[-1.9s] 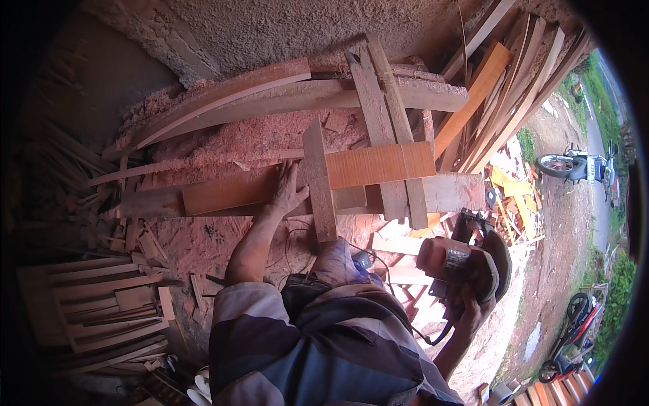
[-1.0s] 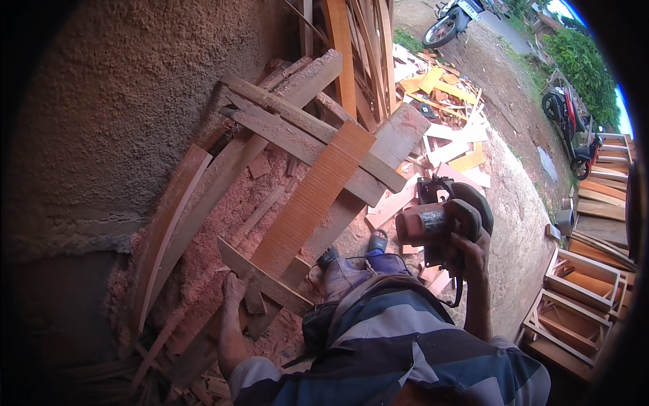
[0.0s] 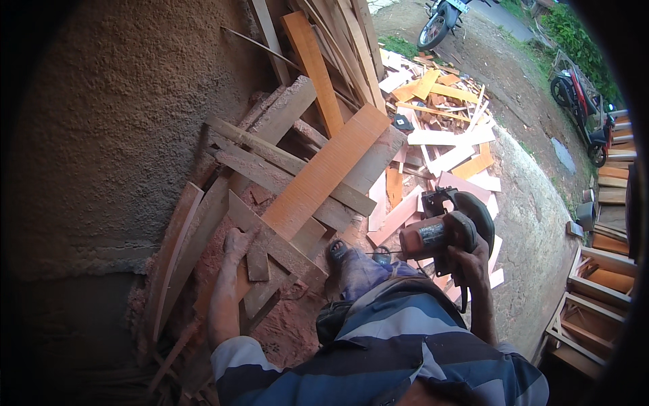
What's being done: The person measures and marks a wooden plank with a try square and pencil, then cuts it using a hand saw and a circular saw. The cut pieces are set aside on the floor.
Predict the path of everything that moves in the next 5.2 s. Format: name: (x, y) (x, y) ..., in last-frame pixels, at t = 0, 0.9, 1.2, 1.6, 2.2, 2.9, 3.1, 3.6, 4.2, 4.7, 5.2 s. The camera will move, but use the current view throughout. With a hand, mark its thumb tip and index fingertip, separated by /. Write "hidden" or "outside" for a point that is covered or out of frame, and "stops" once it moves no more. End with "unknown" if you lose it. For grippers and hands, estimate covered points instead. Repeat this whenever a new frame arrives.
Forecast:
circular saw: (449, 233) (423, 224) (419, 211) (375, 139) (365, 135) (365, 135) (366, 136) (386, 157) (426, 207) (422, 209) (427, 214)
orange wooden plank: (302, 198) (303, 184) (303, 179) (303, 179) (303, 179) (303, 179) (303, 179) (303, 182) (305, 182) (309, 175) (313, 167)
wooden cross-shaped square guide: (274, 242) (295, 217) (298, 217) (298, 217) (298, 217) (298, 217) (298, 217) (297, 218) (295, 220) (301, 206) (300, 201)
grey wooden slat with forked end: (274, 183) (274, 183) (274, 183) (267, 178) (268, 176) (256, 220) (252, 220) stops
left hand: (261, 228)/(249, 237) (259, 199)/(265, 206) (258, 197)/(265, 203) (258, 198)/(273, 206) (261, 178)/(265, 176) (251, 222)/(247, 218) (250, 224)/(238, 221) (304, 240)/(269, 221) (295, 237)/(265, 222) (297, 221)/(269, 203) (297, 216)/(269, 200)
right hand: (452, 251)/(452, 224) (431, 246)/(428, 222) (423, 233)/(423, 212) (380, 157)/(379, 141) (369, 144)/(368, 130) (368, 145)/(364, 130) (369, 145)/(368, 131) (395, 173)/(391, 151) (432, 221)/(430, 203) (427, 222)/(425, 205) (432, 231)/(431, 213)

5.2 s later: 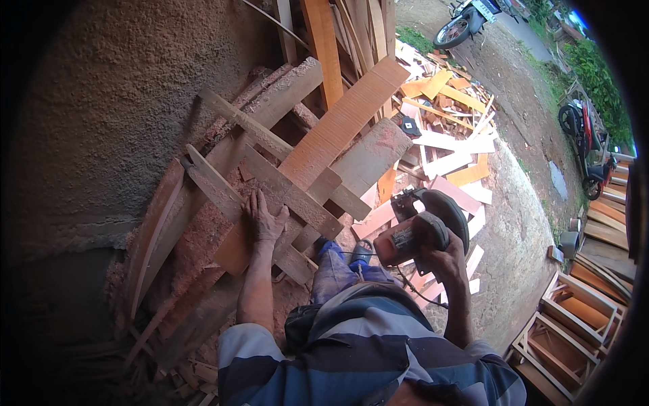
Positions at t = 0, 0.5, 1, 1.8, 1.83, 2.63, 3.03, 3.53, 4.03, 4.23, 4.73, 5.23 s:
circular saw: (422, 231) (430, 234) (426, 236) (357, 214) (355, 213) (346, 210) (348, 211) (338, 202) (326, 191) (321, 189) (307, 178) (286, 166)
orange wooden plank: (309, 160) (309, 159) (309, 161) (307, 169) (306, 169) (302, 168) (299, 172) (295, 168) (288, 166) (289, 172) (290, 178) (288, 181)
wooden cross-shaped square guide: (291, 194) (290, 195) (290, 196) (289, 193) (289, 194) (291, 190) (290, 190) (287, 187) (285, 185) (283, 184) (282, 183) (274, 176)
left hand: (285, 208)/(258, 188) (283, 208)/(256, 189) (285, 207)/(257, 189) (290, 207)/(261, 187) (291, 208)/(261, 188) (293, 207)/(263, 187) (294, 208)/(264, 188) (281, 203)/(265, 187) (279, 203)/(268, 189) (279, 202)/(268, 190) (285, 207)/(271, 191) (279, 212)/(269, 196)
right hand: (424, 250)/(426, 231) (432, 253)/(433, 235) (429, 252)/(430, 236) (368, 242)/(368, 217) (365, 243)/(365, 218) (360, 243)/(360, 226) (365, 243)/(365, 228) (355, 236)/(356, 220) (340, 222)/(341, 207) (337, 219)/(336, 203) (321, 204)/(317, 190) (297, 185)/(293, 174)

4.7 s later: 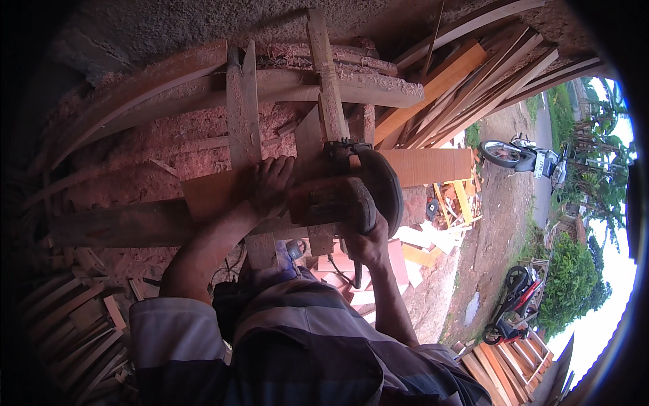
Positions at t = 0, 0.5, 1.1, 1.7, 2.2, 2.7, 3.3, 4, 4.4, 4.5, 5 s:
circular saw: (348, 193) (344, 169) (449, 213) (384, 315) (374, 321) (370, 322) (366, 320) (357, 320) (347, 317) (344, 315) (339, 313)
orange wooden plank: (324, 171) (322, 174) (291, 175) (274, 172) (278, 170) (291, 166) (297, 164) (292, 171) (289, 170) (295, 168) (295, 169)
wooden cross-shaped square guide: (310, 165) (310, 154) (314, 182) (311, 181) (293, 180) (290, 176) (289, 175) (282, 168) (266, 176) (268, 166) (295, 175)
left hand: (292, 186)/(293, 161) (284, 188)/(288, 165) (292, 176)/(290, 152) (290, 193)/(282, 149) (278, 183)/(269, 148) (277, 192)/(269, 143) (273, 187)/(269, 144) (275, 194)/(269, 155) (259, 166)/(250, 146) (263, 160)/(251, 142) (301, 171)/(285, 148)
right hand: (342, 227)/(346, 210) (340, 195)/(342, 181) (439, 249)/(446, 237) (382, 326)/(393, 311) (373, 330)/(383, 313) (367, 329)/(379, 314) (363, 325)/(372, 314) (354, 321)/(361, 311) (347, 317)/(353, 308) (345, 315)/(352, 305) (342, 313)/(347, 307)

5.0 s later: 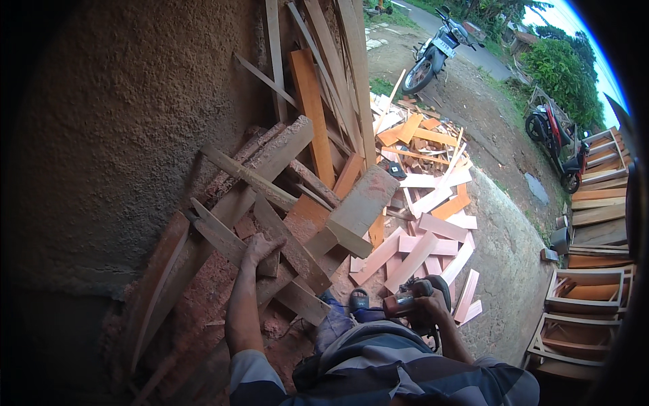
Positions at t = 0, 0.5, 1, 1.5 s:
circular saw: (416, 302) (411, 295) (414, 298) (381, 325)
orange wooden plank: (286, 244) (257, 300) (224, 380) (197, 403)
wooden cross-shaped square guide: (289, 247) (255, 288) (200, 393) (195, 405)
left hand: (287, 241)/(270, 238) (240, 296)/(235, 289) outside/(208, 401) outside
right hand: (417, 301)/(417, 293) (418, 293)/(413, 287) (394, 294)/(391, 292) (375, 315)/(374, 310)

